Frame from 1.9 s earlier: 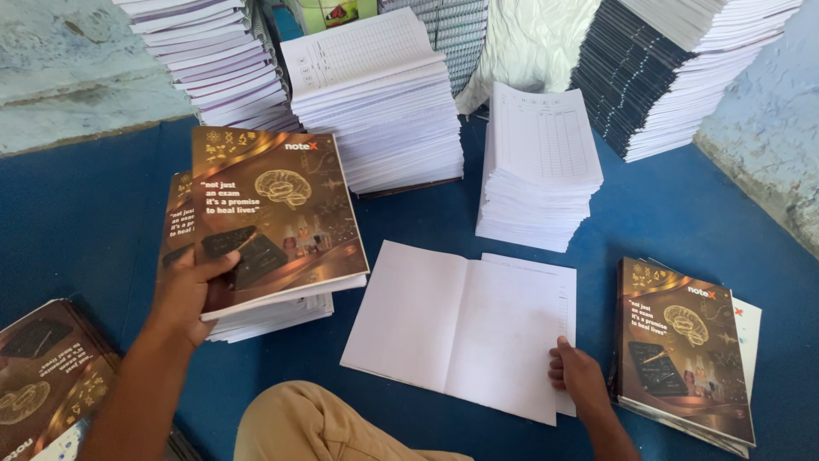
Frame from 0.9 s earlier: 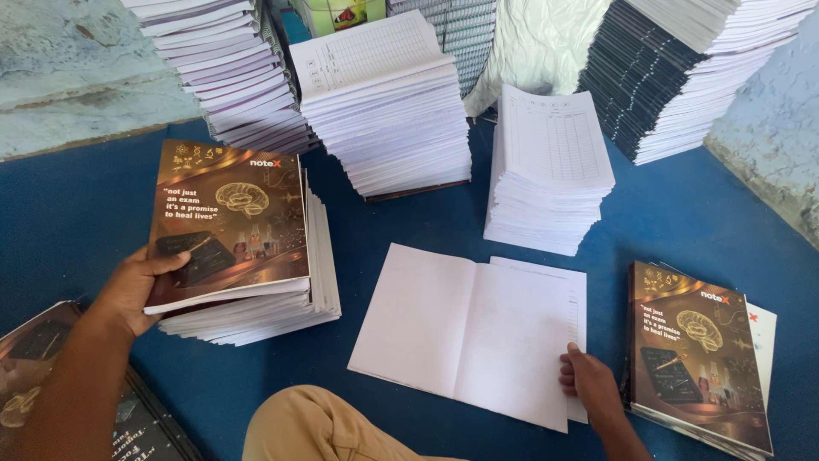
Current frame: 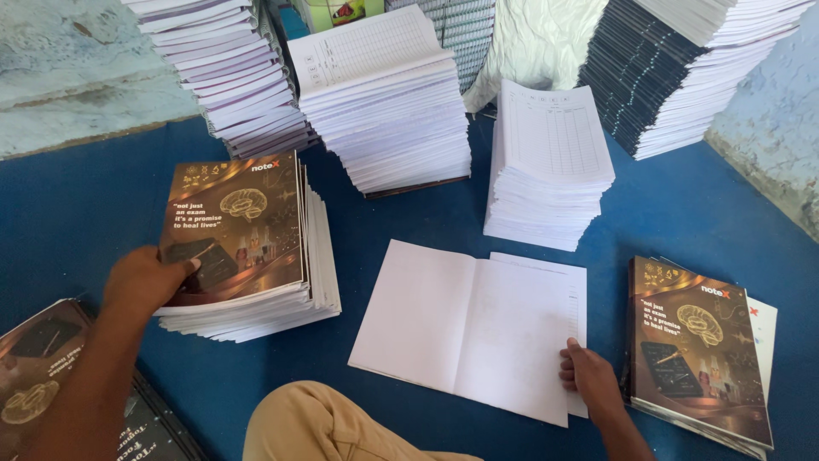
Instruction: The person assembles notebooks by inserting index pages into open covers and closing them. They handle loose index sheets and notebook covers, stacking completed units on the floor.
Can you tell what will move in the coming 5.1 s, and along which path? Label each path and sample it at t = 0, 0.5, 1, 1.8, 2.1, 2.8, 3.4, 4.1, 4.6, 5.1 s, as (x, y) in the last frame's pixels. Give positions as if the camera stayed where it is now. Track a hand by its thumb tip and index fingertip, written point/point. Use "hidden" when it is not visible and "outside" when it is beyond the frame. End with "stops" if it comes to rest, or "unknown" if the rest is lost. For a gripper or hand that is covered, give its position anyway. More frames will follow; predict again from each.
left hand: (196, 263)/(170, 267) (198, 262)/(182, 271) (202, 267)/(185, 280) (271, 207)/(245, 166) (365, 228)/(354, 192) (440, 310)/(429, 284) (468, 339)/(458, 314) (473, 369)/(477, 344) stops
right hand: (572, 341)/(560, 357) (573, 339)/(560, 356) (574, 341)/(562, 357) (571, 340)/(560, 356) (573, 340)/(560, 357) (573, 340)/(563, 357) (573, 340)/(565, 358) (570, 339)/(563, 357) (563, 340)/(561, 357) (598, 328)/(610, 326)

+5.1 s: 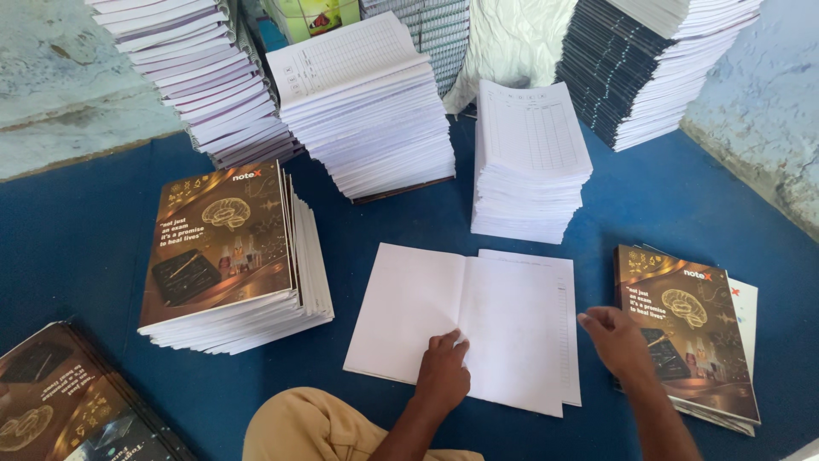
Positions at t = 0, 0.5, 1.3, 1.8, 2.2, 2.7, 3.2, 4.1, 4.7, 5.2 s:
brown noteX folded cover: (682, 330) (682, 331) (663, 326) (633, 326) (610, 320) (598, 322) (591, 328) (543, 321) (531, 328) (529, 325)
left hand: (460, 367)/(465, 343) (461, 367)/(465, 344) (460, 365)/(464, 342) (460, 365)/(463, 342) (503, 355)/(500, 342) (536, 334)/(545, 342) (535, 355)/(538, 349) (486, 365)/(488, 350) (473, 366)/(476, 355) (488, 368)/(469, 351)
right hand: (582, 317)/(594, 315) (599, 345)/(643, 331) (596, 349)/(613, 356) (566, 345)/(589, 351) (543, 344)/(565, 346) (534, 341)/(556, 347) (555, 335)/(563, 327) (555, 334)/(583, 316) (575, 332)/(586, 313) (573, 332)/(584, 312)

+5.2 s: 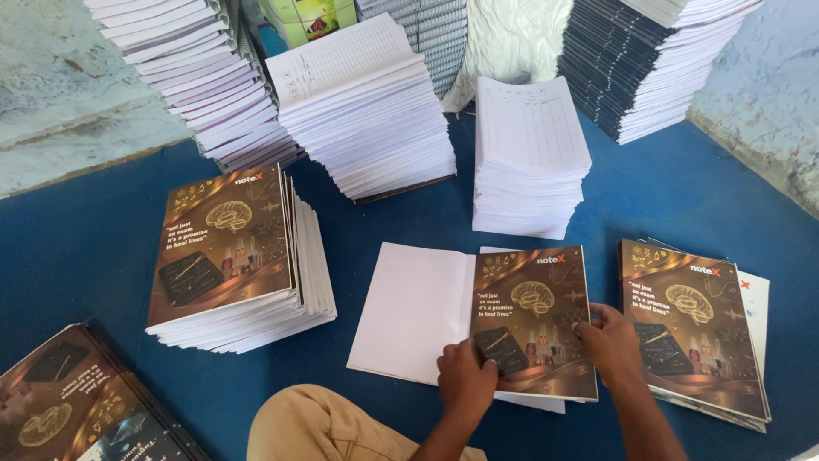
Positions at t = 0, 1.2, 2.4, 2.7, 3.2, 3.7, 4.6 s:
brown noteX folded cover: (531, 320) (511, 311) (477, 318) (471, 315) (479, 314) stops
left hand: (492, 364)/(473, 347) (551, 348)/(528, 323) (409, 316)/(413, 302) (385, 315)/(382, 298) (376, 327)/(377, 301) (385, 337)/(379, 316) (396, 348)/(378, 323)
right hand: (577, 327)/(589, 308) (559, 297)/(549, 308) (555, 318)/(555, 321) (559, 315)/(558, 316) (576, 314)/(582, 309) (579, 320)/(607, 294) (559, 338)/(589, 307)

